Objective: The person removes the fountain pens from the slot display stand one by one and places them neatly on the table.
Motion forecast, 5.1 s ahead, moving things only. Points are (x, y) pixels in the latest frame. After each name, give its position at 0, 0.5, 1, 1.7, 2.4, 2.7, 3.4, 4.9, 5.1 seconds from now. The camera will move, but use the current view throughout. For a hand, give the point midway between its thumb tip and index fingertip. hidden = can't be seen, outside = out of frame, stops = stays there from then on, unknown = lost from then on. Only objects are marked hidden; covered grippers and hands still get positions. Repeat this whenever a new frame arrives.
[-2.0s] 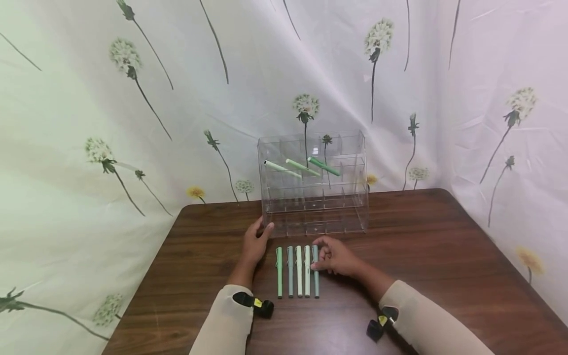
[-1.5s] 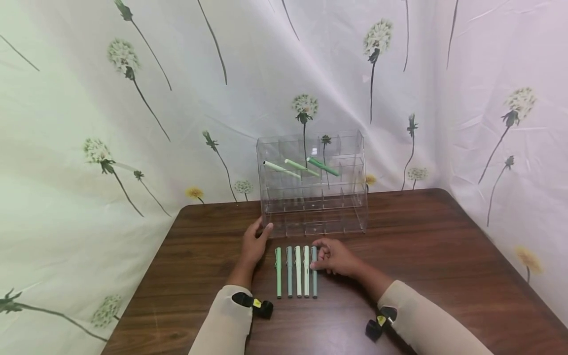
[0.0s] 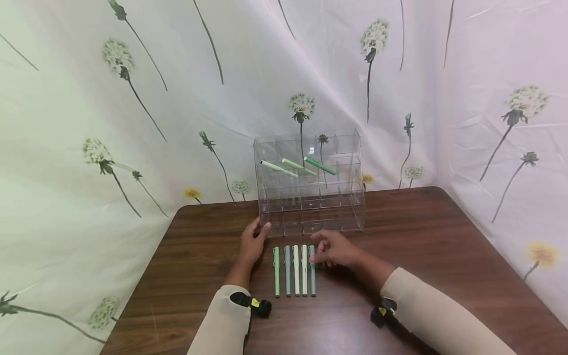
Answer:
right hand: (300, 248) (302, 246) (306, 229) (313, 196) (313, 163) (313, 161) (309, 165) (304, 166) (304, 165)

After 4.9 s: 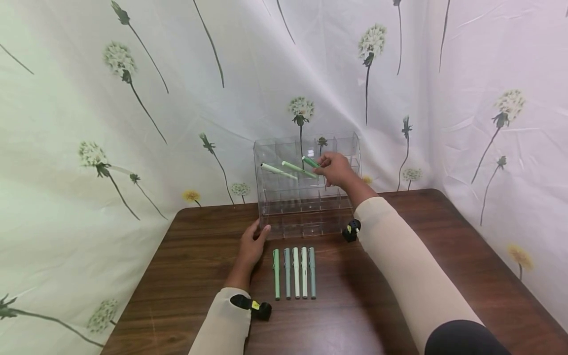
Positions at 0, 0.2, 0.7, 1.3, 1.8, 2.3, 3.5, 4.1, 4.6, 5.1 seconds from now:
dark green fountain pen: (318, 167) (318, 166) (319, 161) (319, 150) (320, 152) (322, 178) (321, 212) (325, 223) (327, 240) (328, 254)
right hand: (304, 168) (304, 167) (305, 161) (305, 149) (306, 152) (301, 160) (305, 194) (308, 207) (310, 222) (311, 237)

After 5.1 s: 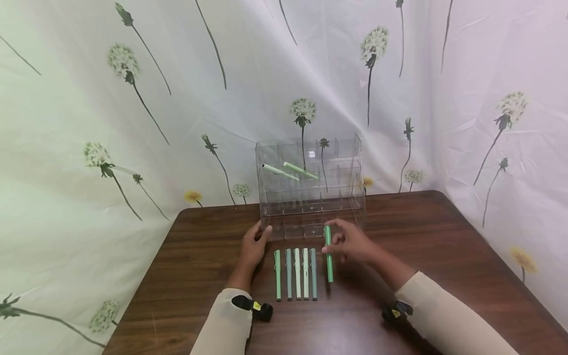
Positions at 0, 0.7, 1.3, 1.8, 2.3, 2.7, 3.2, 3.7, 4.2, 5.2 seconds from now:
dark green fountain pen: (329, 254) (328, 267) (325, 269) (324, 272) stops
right hand: (312, 238) (312, 251) (309, 252) (309, 255) (308, 257) (307, 256) (308, 255) (308, 255) (309, 254) (315, 246)

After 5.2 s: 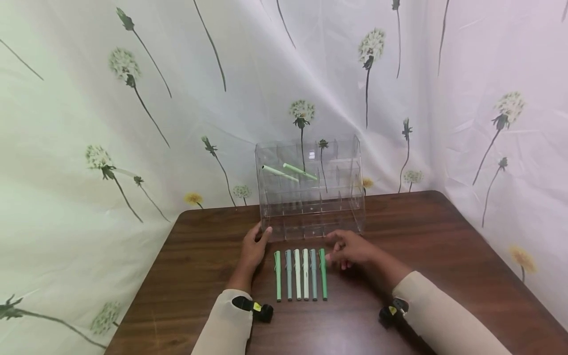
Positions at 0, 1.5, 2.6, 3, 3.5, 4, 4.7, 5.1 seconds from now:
right hand: (315, 247) (310, 218) (306, 182) (304, 173) (300, 165) (295, 166) (288, 171) (283, 172)

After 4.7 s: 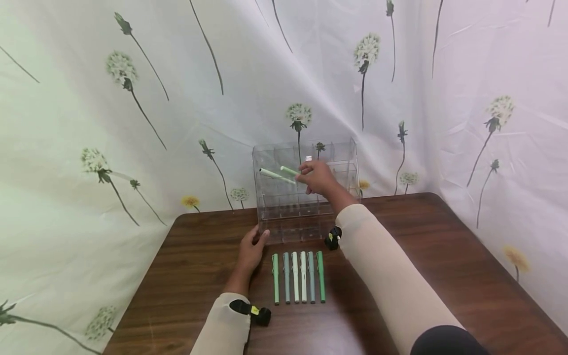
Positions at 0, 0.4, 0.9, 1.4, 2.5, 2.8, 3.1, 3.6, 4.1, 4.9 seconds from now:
light green fountain pen: (297, 175) (297, 174) (297, 174) (298, 170) (300, 154) (302, 155) (304, 166) (315, 194) (322, 213) (331, 233)
right hand: (286, 174) (281, 175) (280, 174) (281, 171) (284, 151) (287, 152) (289, 164) (302, 175) (306, 191) (315, 213)

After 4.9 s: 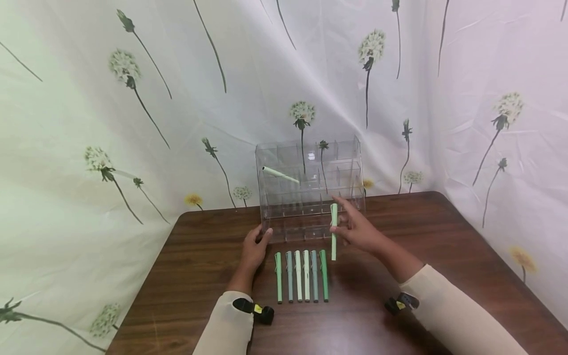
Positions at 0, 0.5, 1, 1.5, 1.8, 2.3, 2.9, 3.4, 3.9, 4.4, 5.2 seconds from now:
light green fountain pen: (335, 232) (335, 246) (337, 260) (336, 266) (336, 267) (336, 270) (334, 272) stops
right hand: (319, 212) (320, 228) (321, 244) (320, 250) (320, 251) (320, 253) stops

